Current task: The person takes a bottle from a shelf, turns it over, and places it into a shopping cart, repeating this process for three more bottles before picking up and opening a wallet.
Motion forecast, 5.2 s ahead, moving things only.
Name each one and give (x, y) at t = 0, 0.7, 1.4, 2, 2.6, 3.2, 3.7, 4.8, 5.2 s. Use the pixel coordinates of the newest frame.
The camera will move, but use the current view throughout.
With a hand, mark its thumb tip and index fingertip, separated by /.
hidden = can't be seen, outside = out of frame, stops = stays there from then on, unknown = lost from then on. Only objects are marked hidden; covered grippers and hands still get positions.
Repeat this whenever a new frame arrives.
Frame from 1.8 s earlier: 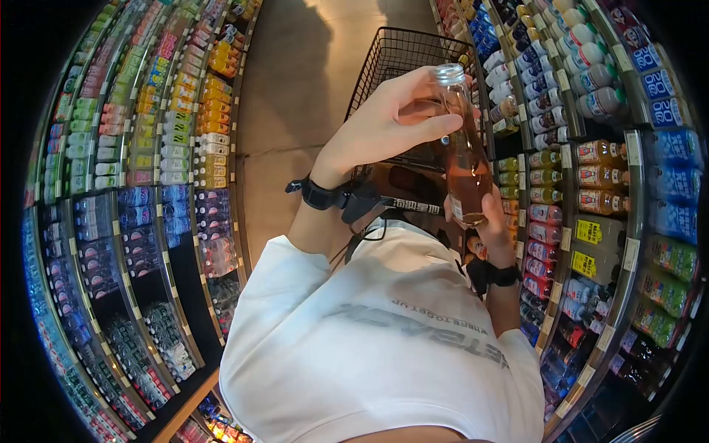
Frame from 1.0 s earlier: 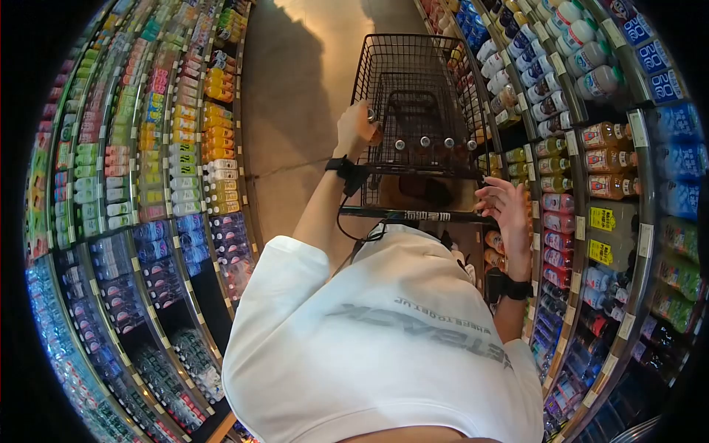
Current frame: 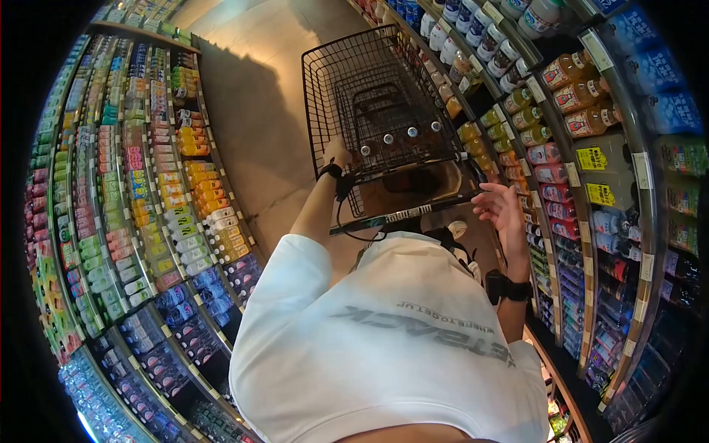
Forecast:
amber drink glass bottle with silver cap: hidden hidden hidden hidden (693, 306) (688, 309) (642, 406) (626, 376) (626, 377)
left hand: (349, 158)/(343, 149) (351, 169)/(348, 157) (354, 155)/(348, 159) (353, 94)/(350, 101) (430, 78)/(423, 84) (436, 85)/(426, 88) (488, 77)/(474, 77) (528, 88)/(514, 83) (527, 90)/(512, 86)
right hand: (515, 187)/(483, 187) (520, 190)/(489, 188) (545, 202)/(514, 196) (655, 305)/(652, 292) unknown

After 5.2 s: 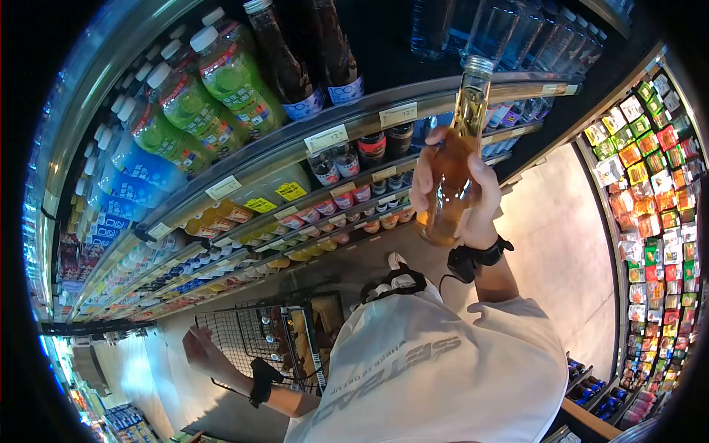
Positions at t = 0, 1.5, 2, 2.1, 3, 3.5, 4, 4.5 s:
amber drink glass bottle with silver cap: (454, 166) (247, 319) (251, 323) (257, 325) (272, 321) (283, 317) (277, 290) (224, 362)
left hand: (192, 328)/(196, 327) (191, 339)/(185, 310) (199, 349)/(210, 343) (208, 345)/(228, 352) (250, 353)/(250, 367) (266, 372)/(253, 383) (254, 362)/(228, 338) (207, 373)/(182, 369)
right hand: (482, 153)/(431, 136) (268, 356)/(256, 338) (270, 344)/(242, 316) (277, 351)/(246, 324) (272, 349)/(249, 329) (300, 339)/(270, 326) (311, 324)/(279, 309) (269, 340)/(244, 318)

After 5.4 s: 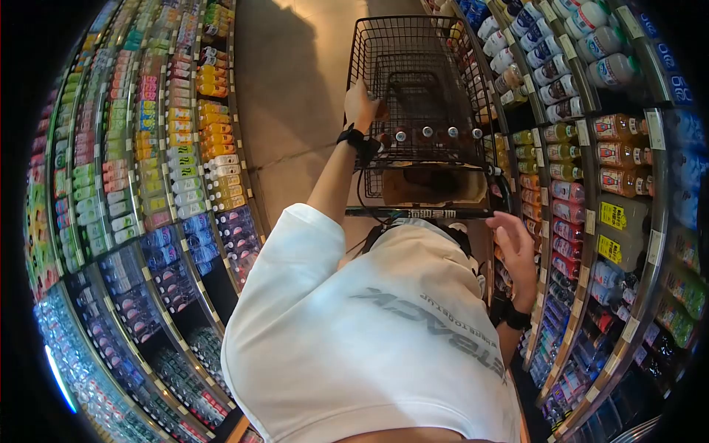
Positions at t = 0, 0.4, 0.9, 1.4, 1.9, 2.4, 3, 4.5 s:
amber drink glass bottle with silver cap: (378, 110) (385, 120) (382, 124) (379, 120) (386, 122) stops
dark wallet: hidden hidden hidden hidden hidden (425, 183) (514, 301) (550, 354)
left hand: (376, 98)/(368, 88) (382, 113)/(377, 110) (386, 124)/(381, 114) (388, 121)/(376, 103) (370, 116)/(369, 103) (438, 163)/(450, 151) (507, 313)/(527, 293) (560, 340)/(545, 334)
right hand: (500, 229)/(496, 216) (468, 260)/(467, 260) (461, 213)/(460, 207) (433, 200)/(435, 195) (429, 192)/(432, 187) (427, 204)/(423, 194) (504, 312)/(506, 294) (547, 373)/(551, 366)

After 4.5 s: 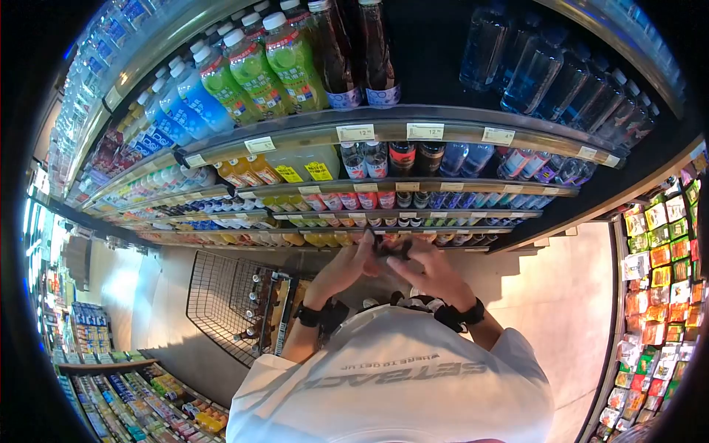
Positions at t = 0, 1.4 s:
dark wallet: (384, 255) (369, 267)
left hand: (371, 242)/(376, 257) (332, 254)/(338, 257)
right hand: (391, 265)/(391, 256) (373, 261)/(381, 255)

